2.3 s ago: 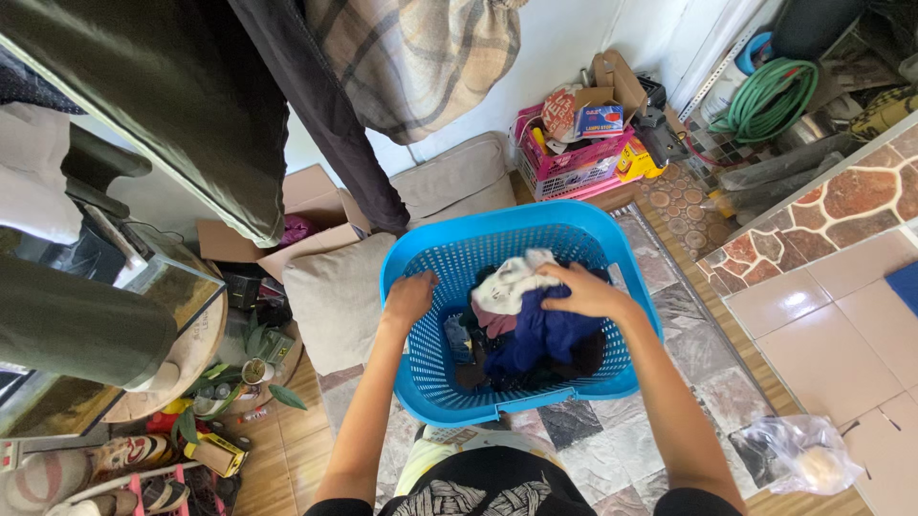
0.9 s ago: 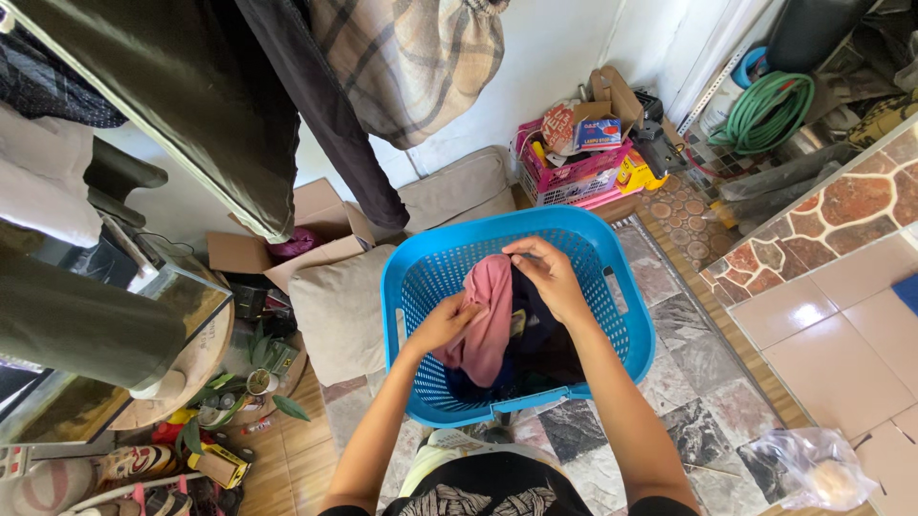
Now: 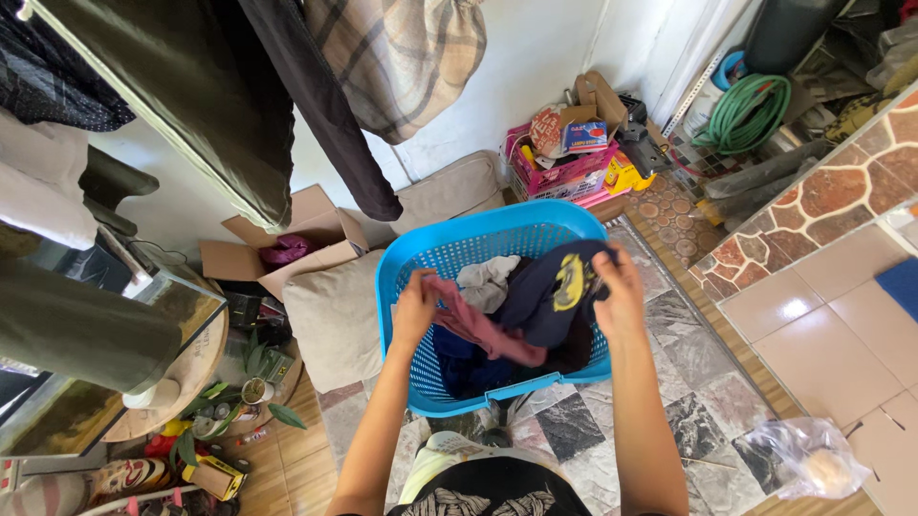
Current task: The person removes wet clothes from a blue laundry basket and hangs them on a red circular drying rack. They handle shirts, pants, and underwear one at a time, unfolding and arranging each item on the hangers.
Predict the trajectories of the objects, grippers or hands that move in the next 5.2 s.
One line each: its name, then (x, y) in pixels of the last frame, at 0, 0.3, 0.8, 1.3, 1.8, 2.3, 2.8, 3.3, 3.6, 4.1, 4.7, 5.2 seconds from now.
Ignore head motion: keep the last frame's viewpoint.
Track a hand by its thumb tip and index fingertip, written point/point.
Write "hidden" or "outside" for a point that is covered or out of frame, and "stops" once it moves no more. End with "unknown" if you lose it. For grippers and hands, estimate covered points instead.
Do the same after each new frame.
navy blue shorts: (552, 294) (512, 296) (457, 308) (496, 319) (495, 327) (490, 335) (515, 321) (542, 293) (540, 278) (548, 316) (568, 296) (595, 289)
dusty pink underwear: (480, 327) (483, 364) stops
left hand: (434, 289)/(431, 271) (475, 340)/(477, 293) (431, 296)/(453, 287) (469, 299)/(489, 311) (471, 303)/(481, 306) (477, 307)/(492, 301) (448, 300)/(471, 296) (486, 296)/(501, 292) (470, 284)/(489, 271) (538, 278)/(518, 272) (636, 337)/(626, 299) (683, 356)/(682, 321)
right hand: (598, 258)/(599, 246) (518, 284)/(530, 241) (504, 304)/(517, 276) (513, 316)/(526, 300) (524, 312)/(530, 310) (492, 329)/(511, 284) (581, 287)/(571, 278) (586, 280)/(563, 252) (606, 244)/(598, 241) (544, 301)/(528, 293) (530, 291)/(516, 272) (544, 289)/(531, 262)

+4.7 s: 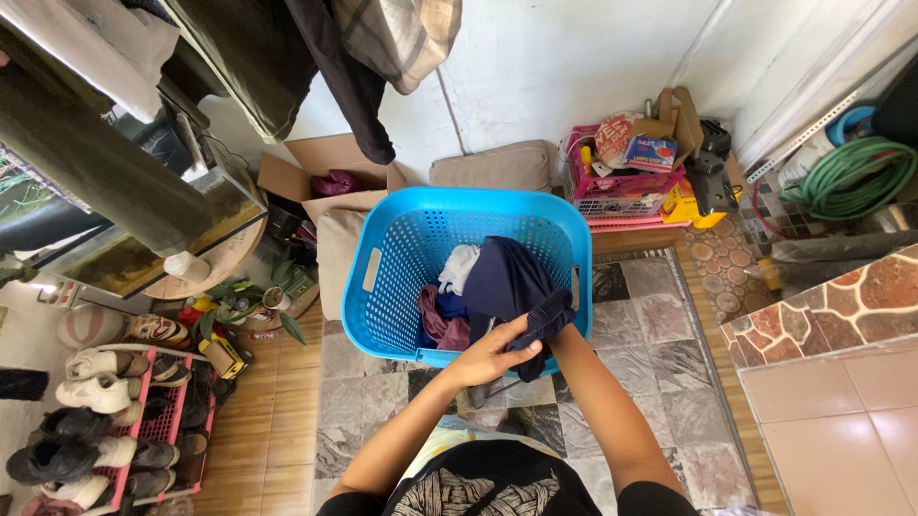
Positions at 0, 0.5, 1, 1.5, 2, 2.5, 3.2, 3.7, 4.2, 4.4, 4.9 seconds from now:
navy blue shorts: (516, 294) (540, 295) (480, 284) (478, 239) (449, 251) (470, 277) (558, 282) (681, 293) (764, 266) (703, 254) hidden
left hand: (541, 345)/(553, 312) (574, 376)/(593, 348) (446, 241)/(458, 246) (316, 228)/(354, 209) (427, 237)/(431, 220) (447, 256)/(452, 220) (501, 209)/(521, 193) (622, 189)/(643, 164) (833, 220)/(810, 233) (848, 186)/(786, 204) (710, 36)/(696, 25)
right hand: (495, 279)/(490, 258) (506, 281)/(505, 254) (509, 299)/(497, 267) (631, 193)/(622, 185) (467, 271)/(453, 262) (497, 309)/(486, 293) (673, 350)/(687, 325) (874, 388)/outside outside/(914, 250) (750, 234)/(736, 213) unknown

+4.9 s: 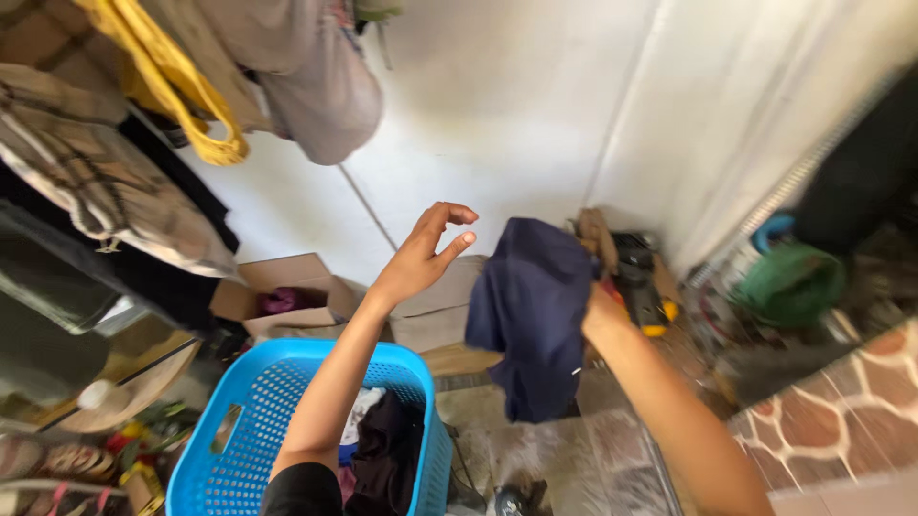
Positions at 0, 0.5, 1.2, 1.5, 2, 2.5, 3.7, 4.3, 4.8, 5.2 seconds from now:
navy blue shorts: hidden hidden hidden hidden hidden hidden hidden (290, 16) (257, 69) (249, 80)
left hand: (470, 240)/(468, 222) (401, 206)/(411, 196) outside outside outside outside outside outside outside outside

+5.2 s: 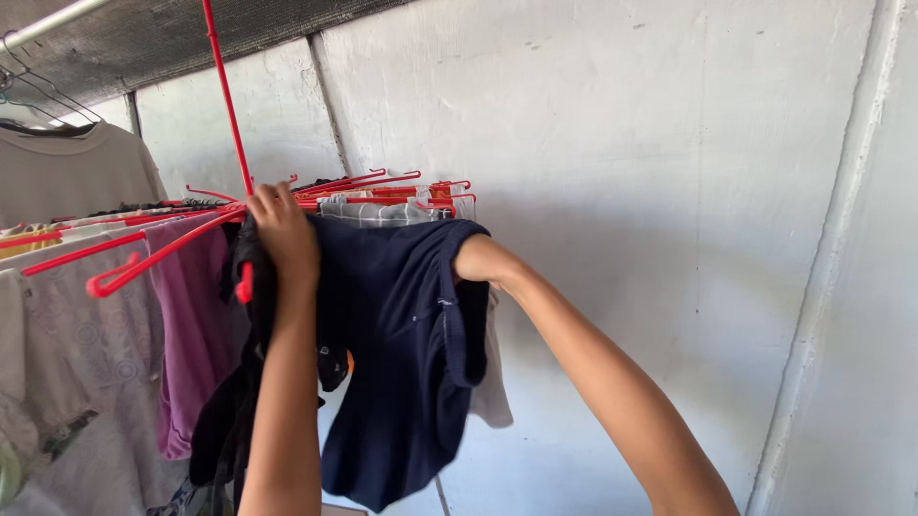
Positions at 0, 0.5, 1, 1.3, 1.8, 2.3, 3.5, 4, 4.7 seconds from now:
navy blue shorts: (399, 344) (416, 346) (357, 334) (353, 322) (372, 349) (380, 324) (439, 421) stops
left hand: (289, 198)/(285, 190) (356, 215)/(357, 221) (335, 221)/(326, 204) (315, 221)/(307, 194) (324, 286)/(308, 257) (376, 455)/(376, 438) outside outside outside

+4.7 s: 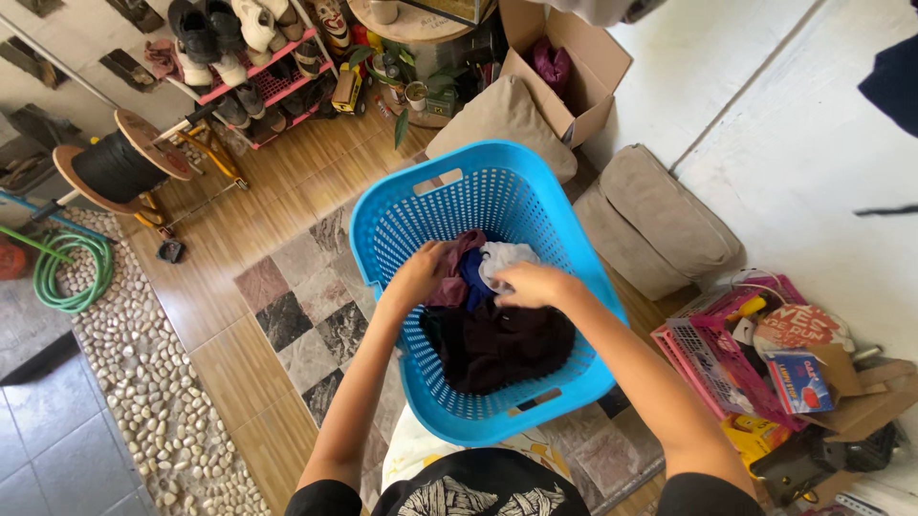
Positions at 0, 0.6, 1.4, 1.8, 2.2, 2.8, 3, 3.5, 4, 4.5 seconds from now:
royal blue garment: (473, 280) (486, 276) (484, 238) (448, 205) (505, 302) (462, 200) (447, 210) (461, 175) (471, 160) (471, 160)
left hand: (448, 261)/(456, 244) (445, 255)/(450, 246) (444, 259)/(460, 227) (451, 264)/(464, 226) (463, 232)/(481, 213) (369, 163)/(405, 142) (363, 169)/(398, 150) (404, 109)/(437, 97) (452, 166)/(466, 161) (455, 172)/(471, 165)
right hand: (500, 304)/(497, 286) (493, 353)/(488, 319) (514, 236)/(520, 233) (534, 227)/(527, 189) (571, 341)/(566, 327) (557, 379)/(568, 340) (539, 359)/(568, 309) (455, 239)/(521, 182) (516, 252)/(521, 250) (519, 266)/(524, 249)

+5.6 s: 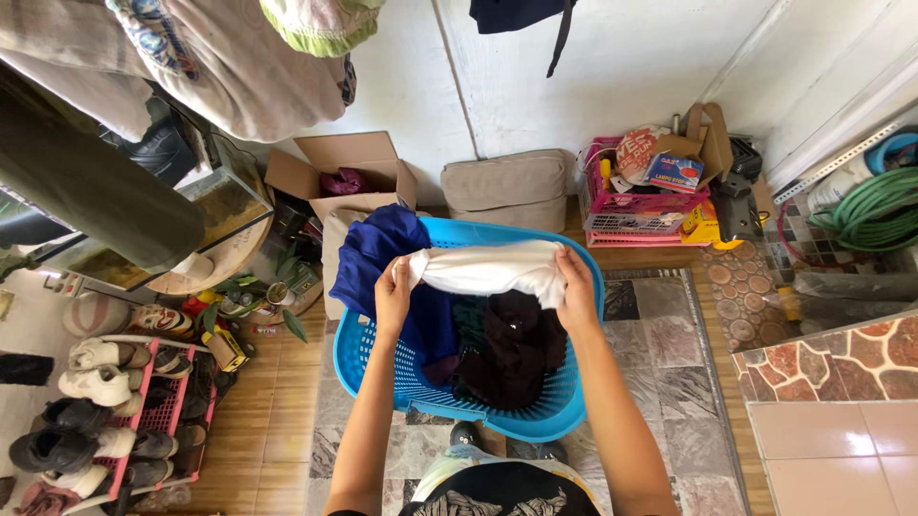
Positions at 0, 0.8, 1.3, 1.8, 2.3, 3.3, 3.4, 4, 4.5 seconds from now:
white tank top: (485, 271) (485, 296) (477, 307) (527, 287) (543, 273) (414, 152) (389, 140) outside outside
left hand: (403, 256)/(416, 258) (451, 285)/(456, 289) (456, 284)/(461, 290) (430, 278)/(433, 270) (436, 200)/(450, 175) outside outside outside outside
right hand: (559, 254)/(553, 249) (542, 276)/(549, 263) (512, 296)/(512, 287) (598, 251)/(605, 255) (665, 185)/(655, 166) outside outside unknown

